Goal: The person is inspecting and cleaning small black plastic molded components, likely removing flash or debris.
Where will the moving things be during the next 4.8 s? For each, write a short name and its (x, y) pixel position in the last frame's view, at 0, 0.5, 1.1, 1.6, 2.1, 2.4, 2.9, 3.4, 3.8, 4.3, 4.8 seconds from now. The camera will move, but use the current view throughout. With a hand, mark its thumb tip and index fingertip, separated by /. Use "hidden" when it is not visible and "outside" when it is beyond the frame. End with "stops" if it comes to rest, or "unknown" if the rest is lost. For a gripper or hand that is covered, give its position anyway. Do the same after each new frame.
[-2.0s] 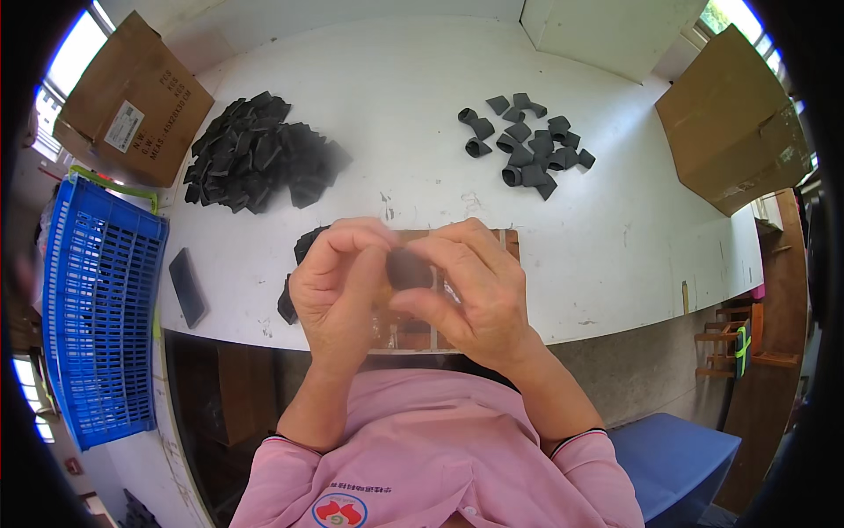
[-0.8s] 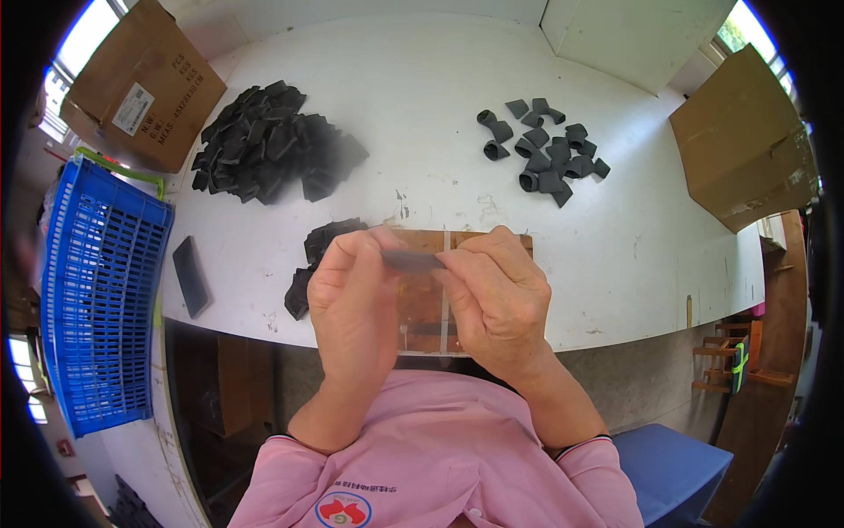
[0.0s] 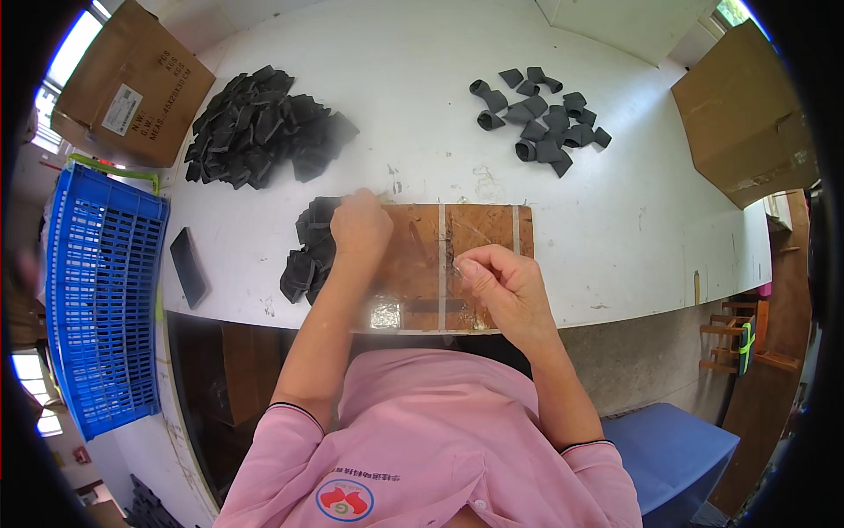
small black sleeve piece: hidden (405, 257) (424, 258) (422, 271) (416, 246) (387, 224) (399, 232) hidden hidden hidden hidden
small black sleeve piece: hidden hidden hidden hidden hidden hidden hidden hidden (420, 294) (457, 283) (450, 287)
left hand: (373, 208)/(366, 210) (387, 261)/(391, 261) (409, 271)/(407, 269) (398, 260)/(392, 236) (394, 215)/(383, 174) (335, 208)/(355, 205) (351, 246)/(350, 236) (371, 279)/(363, 273) (397, 292)/(399, 294) (418, 301)/(417, 284) (441, 309)/(439, 300)
right hand: (467, 264)/(463, 267) (408, 294)/(416, 281) (447, 275)/(443, 260) (442, 251)/(442, 282) (443, 229)/(451, 216) (419, 248)/(432, 228) (433, 245)/(440, 237) (420, 307)/(427, 309) (420, 294)/(418, 284) (471, 265)/(451, 269) (462, 266)/(442, 280)

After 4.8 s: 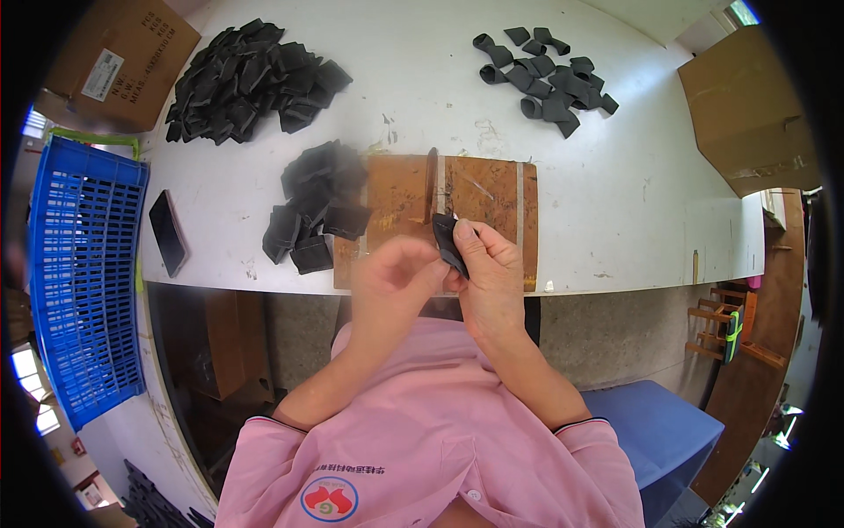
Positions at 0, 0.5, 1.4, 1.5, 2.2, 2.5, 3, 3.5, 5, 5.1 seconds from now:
small black sleeve piece: (450, 244) (438, 242) (430, 244) (430, 225) (408, 178) (403, 185) (465, 131) (506, 98) stops
small black sleeve piece: hidden hidden hidden hidden hidden hidden hidden (414, 240) (433, 250) (431, 258)
left hand: (442, 267)/(440, 257) (422, 257)/(417, 257) (407, 235)/(399, 214) (379, 218)/(394, 187) (392, 172)/(395, 147) (363, 185)/(374, 172) (387, 211)/(352, 203) (388, 259)/(388, 259) (422, 259)/(419, 234) (407, 252)/(409, 233)
right hand: (466, 221)/(443, 236) (470, 226)/(484, 219) (452, 233)/(444, 254) (457, 189)/(450, 230) (417, 206)/(437, 160) (434, 196)/(441, 182) (502, 167)/(487, 171) (427, 244)/(414, 251) (450, 252)/(443, 244) (456, 246)/(443, 252)

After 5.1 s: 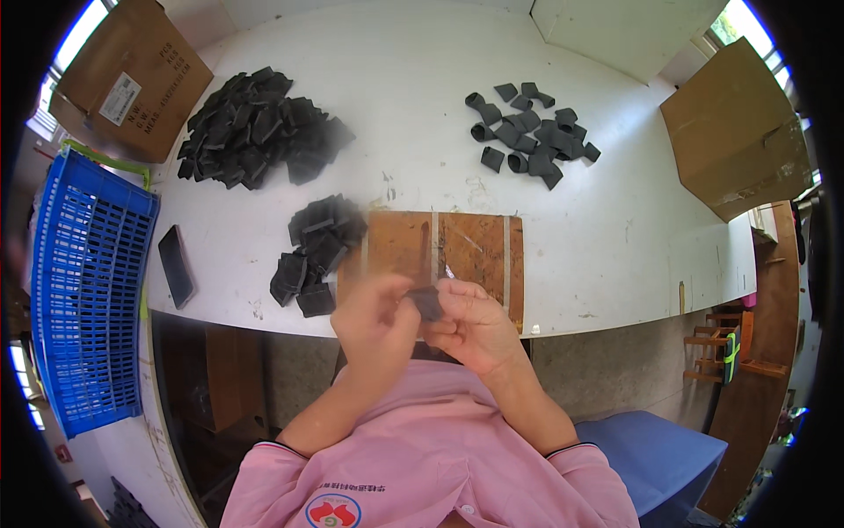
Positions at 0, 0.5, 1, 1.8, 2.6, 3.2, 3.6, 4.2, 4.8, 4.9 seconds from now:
small black sleeve piece: (425, 304) (420, 243) (390, 224) hidden hidden hidden hidden hidden hidden hidden
small black sleeve piece: hidden hidden hidden hidden (417, 293) (428, 297) (419, 241) (415, 240) (399, 231) (383, 220)
left hand: (404, 299)/(405, 282) (390, 237)/(393, 208) (342, 214)/(358, 213) (359, 245)/(349, 235) (405, 286)/(401, 287) (398, 287)/(401, 273) (382, 226)/(398, 206) (380, 222)/(394, 207) (360, 212)/(371, 213) (334, 208)/(352, 212)
right hand: (446, 293)/(435, 299) (428, 217)/(424, 239) (428, 243)/(434, 221) (451, 275)/(443, 281) (426, 298)/(429, 287) (450, 274)/(440, 291) (431, 205)/(426, 241) (426, 214)/(426, 249) (414, 258)/(438, 223) (418, 249)/(438, 220)

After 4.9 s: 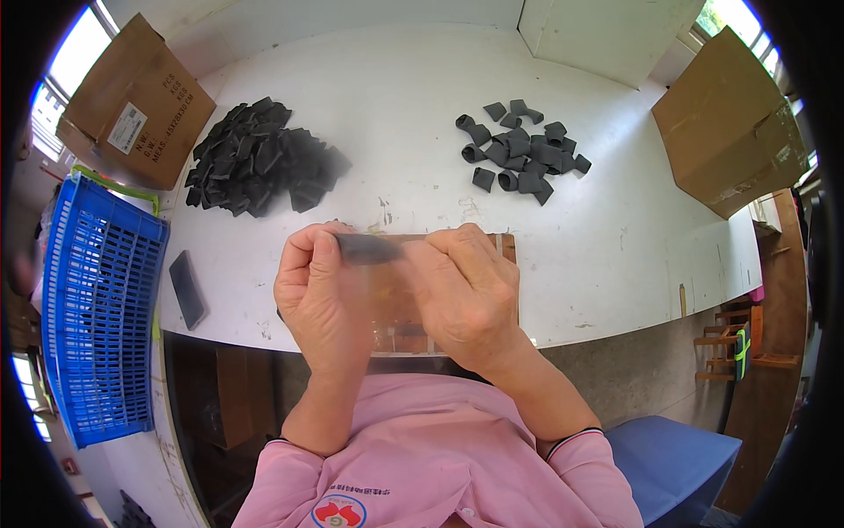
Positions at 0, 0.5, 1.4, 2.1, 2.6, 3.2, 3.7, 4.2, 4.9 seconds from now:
small black sleeve piece: (368, 248) (382, 262) (406, 259) (420, 217) hidden hidden hidden hidden hidden
small black sleeve piece: hidden hidden hidden hidden hidden (418, 336) (429, 352) (422, 319) (429, 288)
left hand: (323, 239)/(340, 242) (337, 255)/(351, 261) (397, 276)/(394, 249) (357, 246)/(360, 234) (344, 256)/(343, 250) (380, 346)/(391, 332) (393, 340)/(398, 337) (401, 324)/(395, 320) (379, 289)/(381, 257)
right hand: (403, 272)/(417, 246) (402, 276)/(408, 251) (409, 274)/(422, 255) (444, 199)/(447, 208) (442, 291)/(438, 294) (426, 318)/(414, 321) (425, 335)/(419, 338) (419, 328)/(423, 320) (424, 263)/(427, 284)

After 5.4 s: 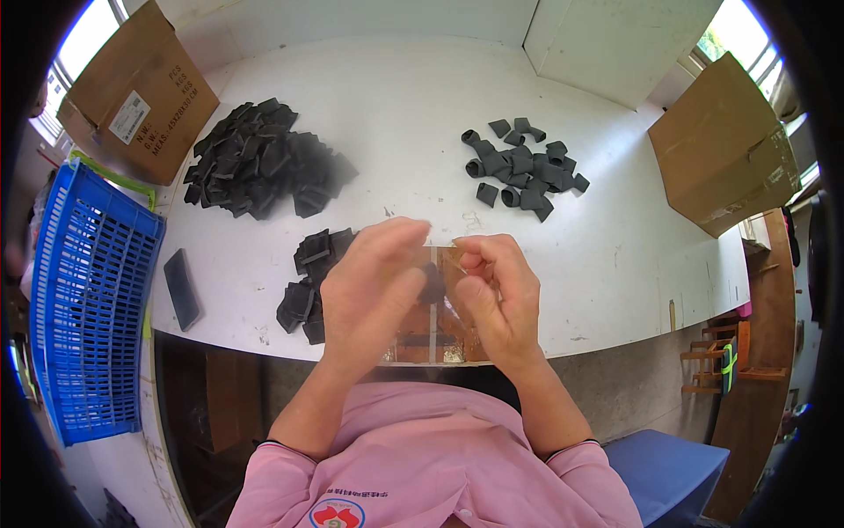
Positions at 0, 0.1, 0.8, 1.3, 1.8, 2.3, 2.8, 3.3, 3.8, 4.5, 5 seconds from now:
small black sleeve piece: (430, 282) (431, 280) (420, 275) (457, 248) (530, 112) (433, 180) stops
small black sleeve piece: hidden hidden hidden hidden (318, 325) (390, 316) (417, 330) (420, 281) (423, 273) (398, 266) (419, 268)
left hand: (411, 269)/(415, 239) (420, 276)/(424, 254) (406, 281)/(410, 266) (349, 301)/(346, 292) (322, 338)/(321, 328) (384, 338)/(384, 334) (394, 323)/(391, 310) (398, 268)/(397, 246) (403, 267)/(397, 230) (354, 259)/(365, 257) (410, 269)/(417, 252)
right hand: (443, 283)/(456, 259) (429, 300)/(449, 262) (436, 292)/(444, 278) (444, 298)/(458, 270) (540, 176)/(525, 182) (401, 341)/(404, 323) (433, 323)/(428, 334) (431, 254)/(433, 280) (428, 259)/(430, 266) (422, 284)/(433, 266) (433, 282)/(443, 273)

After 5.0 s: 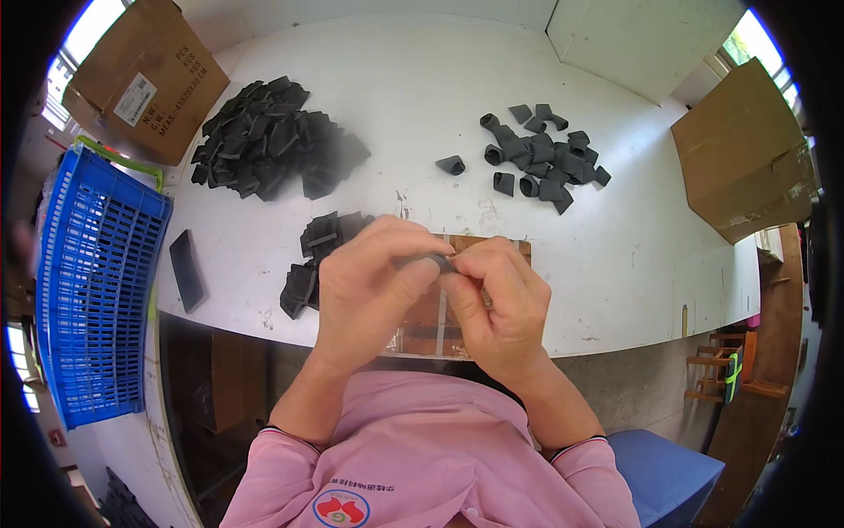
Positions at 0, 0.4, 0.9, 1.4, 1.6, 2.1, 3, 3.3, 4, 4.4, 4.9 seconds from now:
small black sleeve piece: hidden hidden hidden hidden hidden (423, 297) (428, 295) (424, 307) (432, 315) (439, 306) (439, 291)
left hand: (420, 262)/(428, 244) (434, 264)/(445, 248) (436, 261)/(440, 243) (345, 277)/(336, 260) (337, 272)/(336, 263) (422, 314)/(421, 311) (424, 309)/(423, 307) (418, 311)/(418, 311) (423, 317)/(420, 316) (420, 318)/(420, 300) (396, 285)/(408, 248)
right hand: (445, 276)/(455, 268) (443, 274)/(454, 264) (446, 266)/(454, 260) (503, 259)/(493, 256) (460, 303)/(455, 302) (436, 313)/(439, 304) (441, 314)/(444, 305) (442, 316)/(443, 313) (442, 320)/(446, 312) (448, 304)/(451, 299) (458, 254)/(455, 281)

